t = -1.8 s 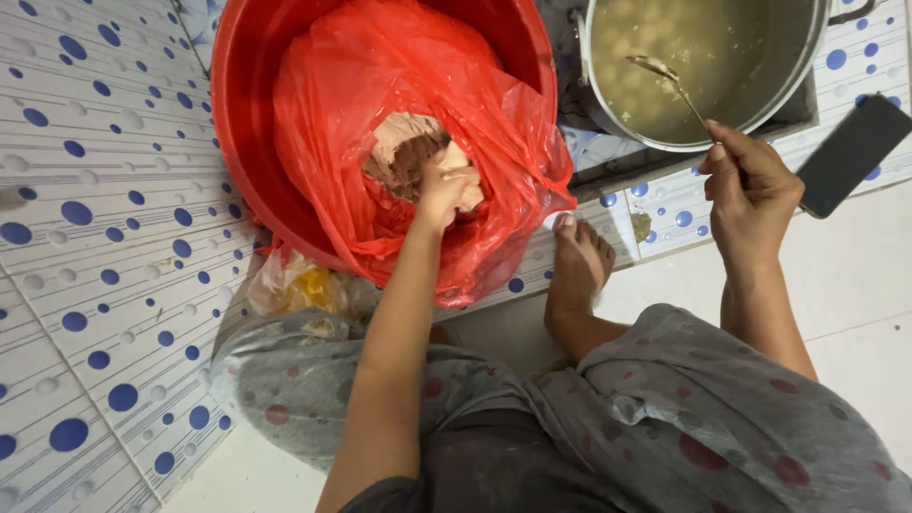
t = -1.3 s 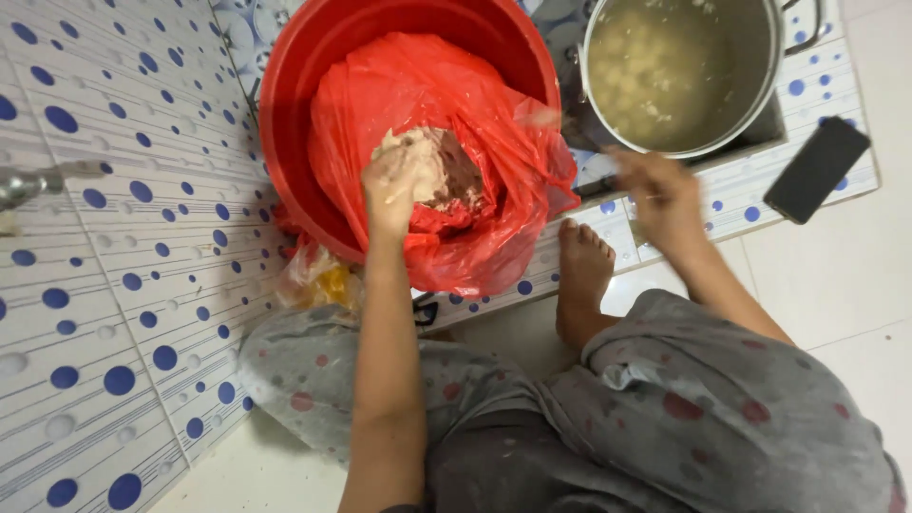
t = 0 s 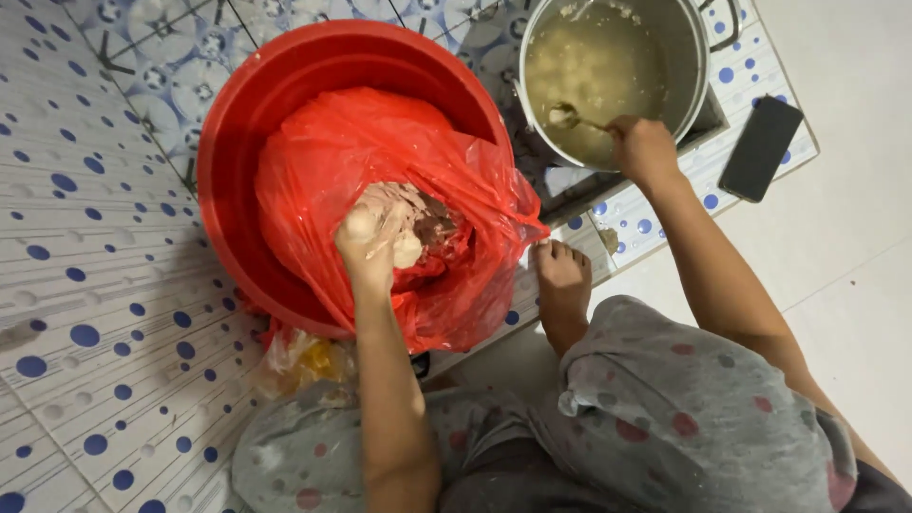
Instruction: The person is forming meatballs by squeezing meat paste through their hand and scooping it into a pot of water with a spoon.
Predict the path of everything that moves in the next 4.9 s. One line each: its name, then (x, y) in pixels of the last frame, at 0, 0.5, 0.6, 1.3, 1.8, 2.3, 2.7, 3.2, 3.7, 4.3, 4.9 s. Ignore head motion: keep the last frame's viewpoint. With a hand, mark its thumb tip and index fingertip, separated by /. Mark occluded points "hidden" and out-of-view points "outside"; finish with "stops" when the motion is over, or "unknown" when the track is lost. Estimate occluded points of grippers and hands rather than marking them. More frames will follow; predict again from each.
gold metal spoon: (581, 121) (575, 118) (563, 121) (529, 139) (423, 188) (396, 219) (491, 184) (619, 79) (550, 87) (547, 98) (549, 100)
pink meat paste: (395, 225) (371, 231) (368, 233) (364, 234) (365, 229) (380, 235) (404, 219) (406, 219) (381, 230) (372, 235) (384, 237)
pink meatball: hidden hidden hidden (363, 229) (367, 219) (373, 219) (460, 171) hidden hidden hidden hidden
left hand: (412, 203)/(389, 201) (388, 219)/(362, 213) (383, 220)/(368, 221) (397, 222)/(385, 222) (407, 215)/(384, 199) (398, 213)/(391, 210) (402, 233)/(393, 225) (395, 253)/(389, 238) (392, 226)/(389, 217) (405, 222)/(398, 211) (421, 232)/(391, 213)
right hand: (614, 134)/(608, 131) (618, 150)/(610, 142) (607, 154)/(598, 149) (580, 171)/(572, 163) (502, 221)/(475, 203) (452, 238)/(435, 231) (540, 203)/(543, 216) (643, 121)/(635, 104) (588, 127)/(580, 117) (588, 139)/(579, 129) (591, 139)/(581, 130)

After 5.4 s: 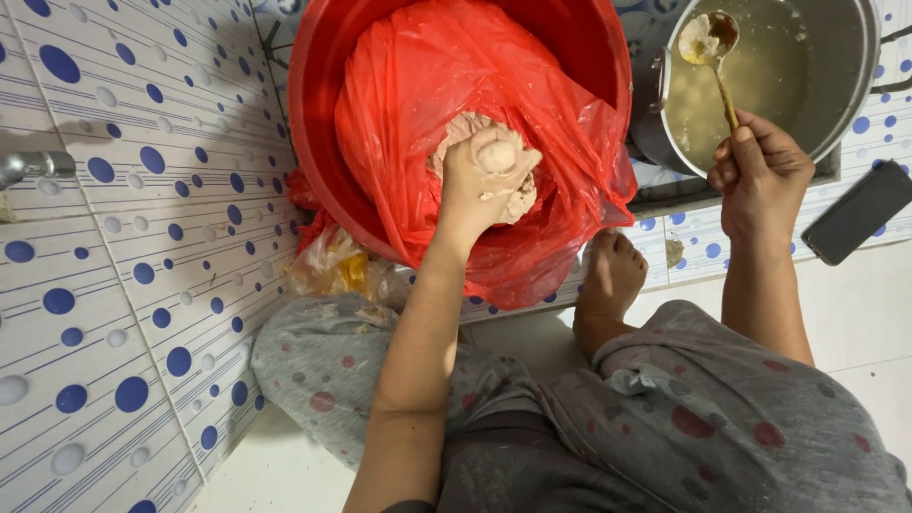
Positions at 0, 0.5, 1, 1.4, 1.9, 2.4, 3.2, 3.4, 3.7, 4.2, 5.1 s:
gold metal spoon: (717, 68) (715, 71) (694, 75) (550, 134) (536, 171) (722, 87) (712, 59) (701, 70) (711, 65) stops
pink meat paste: (490, 162) (491, 154) (483, 155) (492, 168) (470, 146) (473, 153) (479, 149) (478, 156) stops
pink meatball: hidden hidden hidden (499, 153) (505, 160) (703, 66) hidden hidden hidden hidden hidden
left hand: (535, 163)/(518, 148) (531, 154)/(522, 134) (525, 141)/(522, 144) (545, 160)/(521, 152) (512, 159)/(505, 149) (458, 183)/(453, 163) (489, 142)/(489, 127) (504, 154)/(486, 129) (489, 124)/(511, 141) (515, 169)/(500, 136) (526, 137)/(521, 137)
right hand: (745, 127)/(736, 114) (744, 127)/(735, 116) (725, 136)/(719, 121) (623, 176)/(598, 160) (594, 195)/(578, 185) (743, 126)/(737, 115) (736, 111)/(729, 99) (727, 123)/(720, 109) (738, 123)/(728, 110) (741, 122)/(731, 110) (739, 130)/(731, 115)

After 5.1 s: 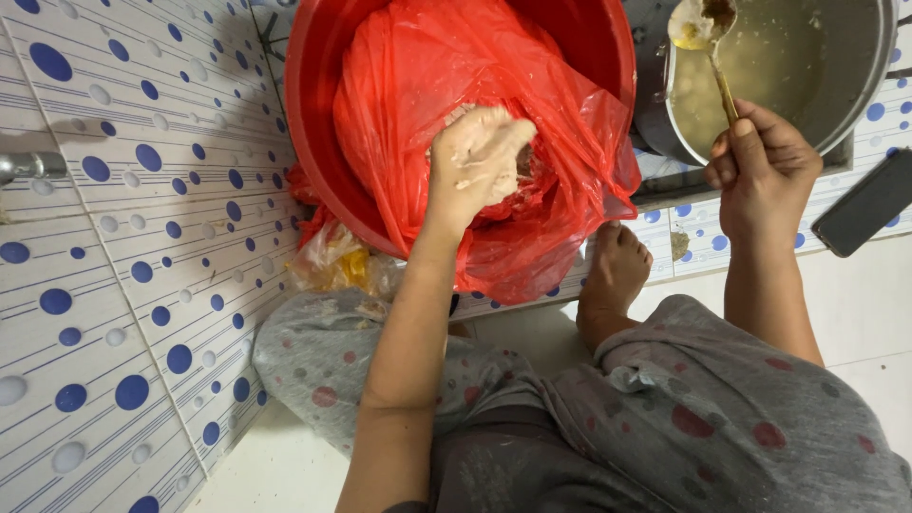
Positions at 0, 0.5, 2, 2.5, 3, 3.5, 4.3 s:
gold metal spoon: (714, 57) (543, 124) (562, 156) (541, 184) (570, 149) (577, 146) (592, 131)
left hand: (525, 131)/(519, 131) (527, 150)/(520, 147) (455, 88)/(467, 118) (509, 129)/(500, 125) (480, 110)/(485, 119) (500, 139)/(494, 133) (500, 132)/(494, 122)
right hand: (744, 120)/(736, 104) (617, 169)/(593, 151) (609, 181)/(600, 178) (593, 203)/(580, 198) (626, 185)/(610, 174) (633, 182)/(620, 172) (644, 176)/(632, 164)

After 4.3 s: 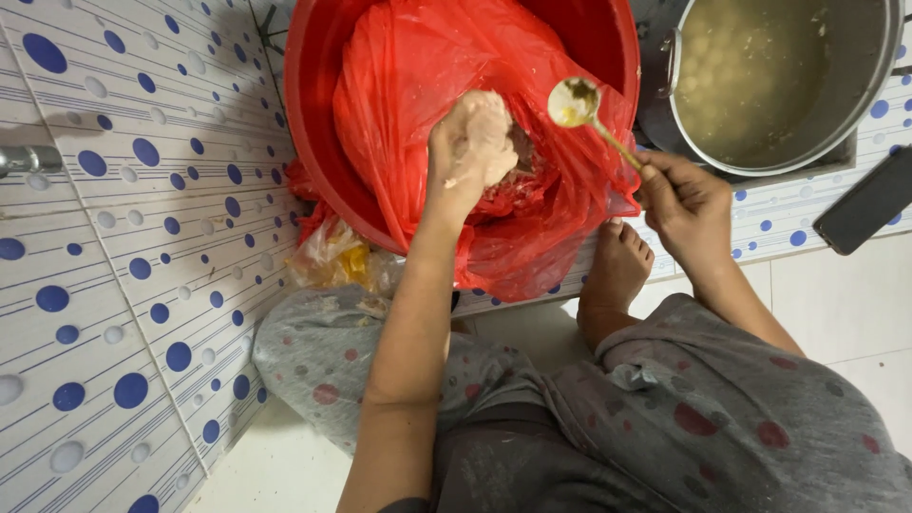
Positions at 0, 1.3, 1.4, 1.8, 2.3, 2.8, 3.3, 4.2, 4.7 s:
gold metal spoon: (597, 125) (694, 85) (734, 77) (735, 39) (558, 171) (573, 149) (590, 140) (599, 131) (563, 114)
pink meatball: hidden (666, 61) (712, 56) hidden hidden hidden hidden hidden hidden
left hand: (505, 124)/(498, 114) (497, 121)/(484, 152) (493, 140)/(486, 152) (503, 136)/(487, 141) (552, 143)/(545, 128) (510, 116)/(489, 112) (518, 134)/(517, 126) (533, 139)/(516, 122) (534, 141)/(515, 126)
right hand: (649, 171)/(637, 160) (732, 134)/(727, 129) (759, 124)/(750, 117) (755, 99)/(752, 83) (611, 184)/(594, 178) (633, 182)/(615, 173) (646, 177)/(633, 167) (654, 172)/(640, 160) (628, 166)/(610, 149)

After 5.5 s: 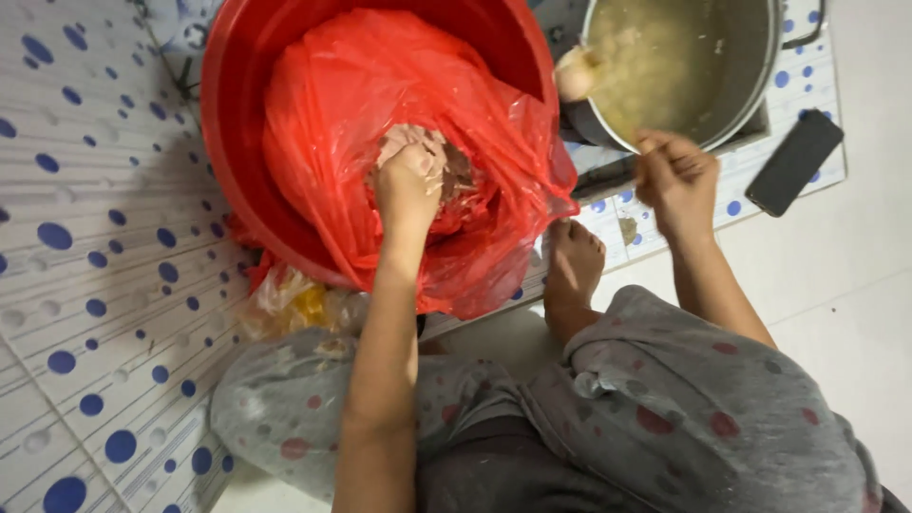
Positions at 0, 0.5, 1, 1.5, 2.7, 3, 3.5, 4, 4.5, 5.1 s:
gold metal spoon: (601, 100) (666, 52) (533, 198) (604, 116) (609, 100) (604, 100) (503, 132) (494, 174) (682, 90) (511, 209)
pink meat paste: (420, 158) (438, 158) (460, 152) (430, 169) (447, 158) (443, 157) (451, 170) (434, 152) (447, 159) (455, 159)
pink meatball: hidden hidden hidden hidden hidden (439, 155) (449, 161) (461, 167) (662, 74) hidden
left hand: (433, 150)/(430, 148) (449, 147)/(433, 162) (519, 166)/(512, 154) (425, 162)/(405, 152) (467, 157)/(458, 141) (466, 167)/(461, 145) (476, 176)/(463, 149) (472, 158)/(461, 149) (459, 164)/(458, 168) (483, 189)/(481, 157)
right hand: (646, 145)/(637, 138) (686, 117)/(680, 108) (566, 196)/(552, 198) (653, 156)/(640, 145) (658, 145)/(641, 135) (655, 149)/(639, 136) (578, 179)/(560, 161) (556, 199)/(538, 193) (704, 131)/(699, 118) (560, 209)/(546, 212)

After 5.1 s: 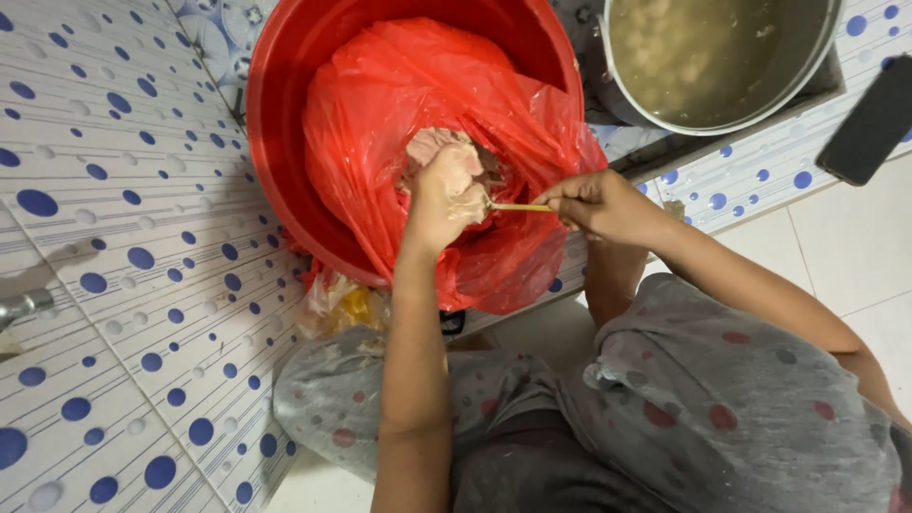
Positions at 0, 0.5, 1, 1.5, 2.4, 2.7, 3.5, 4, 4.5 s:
gold metal spoon: (509, 207) (491, 185) (478, 187) (588, 81) (564, 93) (488, 139) (545, 150) (714, 14) hidden
pink meat paste: (447, 165) (438, 165) (442, 167) (428, 168) (420, 176) (425, 176) (436, 163) (444, 167) (430, 179)
pink meatball: hidden hidden hidden hidden hidden (436, 171) (512, 138) hidden hidden
left hand: (480, 191)/(473, 159) (416, 151)/(432, 152) (413, 152)/(439, 156) (464, 170)/(449, 170) (440, 151)/(456, 159) (479, 174)/(448, 153) (460, 183)/(458, 179) (452, 180)/(448, 182) (448, 195)/(447, 190)
right hand: (558, 201)/(544, 206) (542, 194)/(530, 191) (540, 205)/(515, 190) (635, 126)/(624, 114) (615, 138)/(606, 125) (557, 172)/(542, 159) (604, 173)/(597, 169) (732, 61)/(729, 41) (897, 139)/(878, 145)

